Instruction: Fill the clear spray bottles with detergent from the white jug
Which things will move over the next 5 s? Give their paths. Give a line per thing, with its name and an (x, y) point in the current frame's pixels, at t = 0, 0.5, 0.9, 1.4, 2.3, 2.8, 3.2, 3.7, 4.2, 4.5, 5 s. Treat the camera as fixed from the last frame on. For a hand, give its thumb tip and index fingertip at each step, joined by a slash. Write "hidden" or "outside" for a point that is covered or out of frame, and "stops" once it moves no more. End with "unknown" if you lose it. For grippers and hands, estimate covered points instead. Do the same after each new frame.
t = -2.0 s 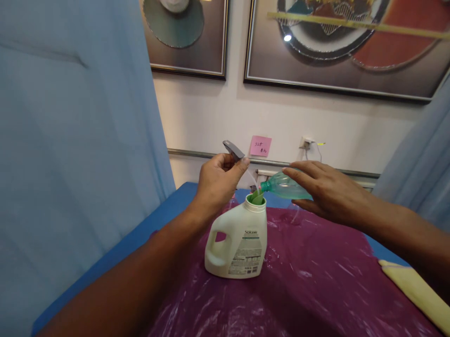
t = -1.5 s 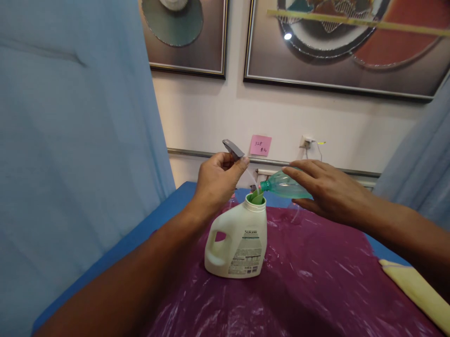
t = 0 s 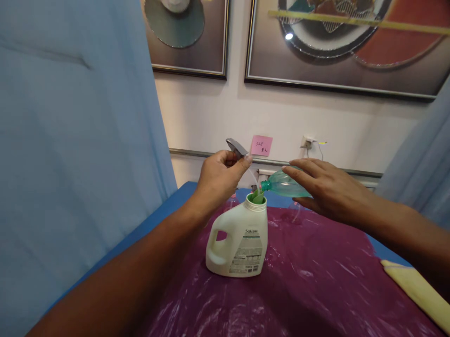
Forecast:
right hand: (295, 195)/(282, 171) (295, 195)/(283, 171) (296, 194)/(282, 171) (296, 193)/(283, 170) (296, 192)/(283, 170) (297, 191)/(282, 170) (297, 190)/(282, 170) (297, 190)/(282, 170) (297, 189)/(281, 170) (297, 187)/(282, 169) (296, 185)/(282, 168)

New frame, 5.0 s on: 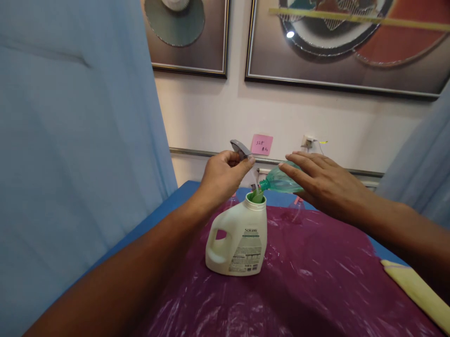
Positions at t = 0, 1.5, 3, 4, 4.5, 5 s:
green translucent spray bottle: (283, 179) (281, 177) (279, 175) (272, 173) (282, 202) (283, 219)
grey and pale green spray head with tube: (241, 149) (241, 151) (242, 151) (239, 155) (227, 152) (212, 130)
left hand: (254, 160)/(250, 162) (254, 161)/(250, 164) (257, 161)/(252, 164) (254, 164)/(250, 167) (242, 159)/(236, 167) (231, 131)/(221, 140)
right hand: (295, 185)/(281, 168) (298, 182)/(280, 168) (296, 178)/(271, 168) (291, 175)/(263, 174) (281, 217)/(285, 189) (278, 231)/(286, 205)

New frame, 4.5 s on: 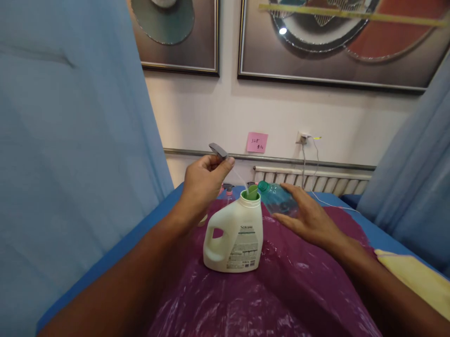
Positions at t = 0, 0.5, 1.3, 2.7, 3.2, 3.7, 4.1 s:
green translucent spray bottle: (277, 199) (277, 217) (285, 229) (298, 302) (291, 277) (294, 298) (285, 294)
grey and pale green spray head with tube: (219, 152) (181, 131) (238, 182) (252, 215) (263, 226) (277, 256) (281, 253)
left hand: (235, 158)/(229, 166) (221, 130)/(212, 140) (288, 186)/(274, 193) (306, 243)/(292, 238) (289, 226)/(295, 225) (307, 253)/(308, 242) (299, 243)/(298, 236)
right hand: (276, 214)/(279, 186) (273, 227)/(281, 202) (281, 242)/(293, 208) (325, 331)/(289, 266) (309, 292)/(285, 251) (307, 328)/(286, 267) (298, 323)/(281, 263)

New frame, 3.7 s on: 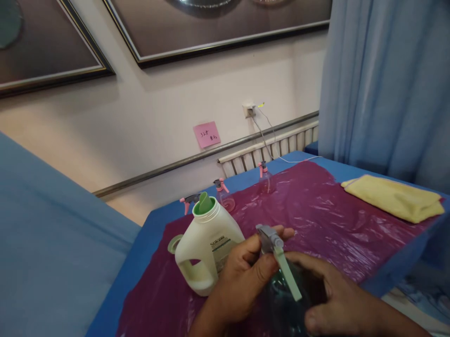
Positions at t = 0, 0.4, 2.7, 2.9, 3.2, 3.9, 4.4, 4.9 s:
green translucent spray bottle: (290, 300) (281, 297) (247, 190) stops
grey and pale green spray head with tube: (271, 241) (274, 234) (240, 173) stops
clear pink spray bottle: (227, 201) (227, 201) (227, 201) (222, 199) (231, 202) (269, 286) (265, 298) (262, 279)
grey and pink spray head with tube: (221, 185) (221, 185) (221, 185) (219, 188) (229, 180) (257, 231) (239, 250) (219, 244)
left hand: (279, 257)/(282, 231) (270, 246)/(273, 227) unknown
right hand: outside/(272, 269) (300, 333)/(268, 263) (220, 202)/(225, 195) (219, 201)/(224, 195) (229, 206)/(232, 190) (284, 310)/(246, 250) (279, 311)/(241, 250) (267, 287)/(250, 233)

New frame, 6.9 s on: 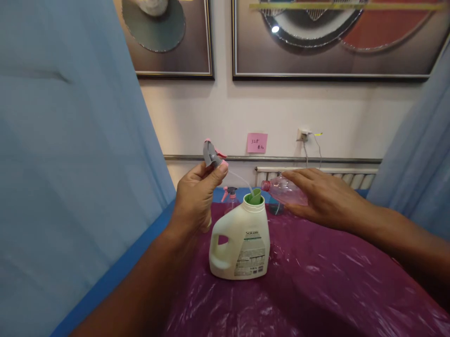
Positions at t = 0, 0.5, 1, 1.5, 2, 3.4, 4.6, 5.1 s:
clear pink spray bottle: (286, 191) (284, 187) (282, 186) (282, 186) (282, 185) (281, 183) stops
grey and pink spray head with tube: (212, 154) (220, 152) (220, 151) (223, 150) (223, 150) (225, 150) stops
left hand: (230, 164)/(224, 164) (238, 163)/(233, 162) (237, 163)/(235, 159) (239, 162)/(236, 159) (240, 161)/(237, 160) (241, 161)/(239, 161) stops
right hand: (286, 203)/(280, 177) (286, 199)/(278, 174) (286, 196)/(280, 171) (288, 196)/(279, 171) (288, 194)/(279, 171) (290, 191)/(277, 170) (293, 185)/(276, 169) (294, 183)/(276, 169)

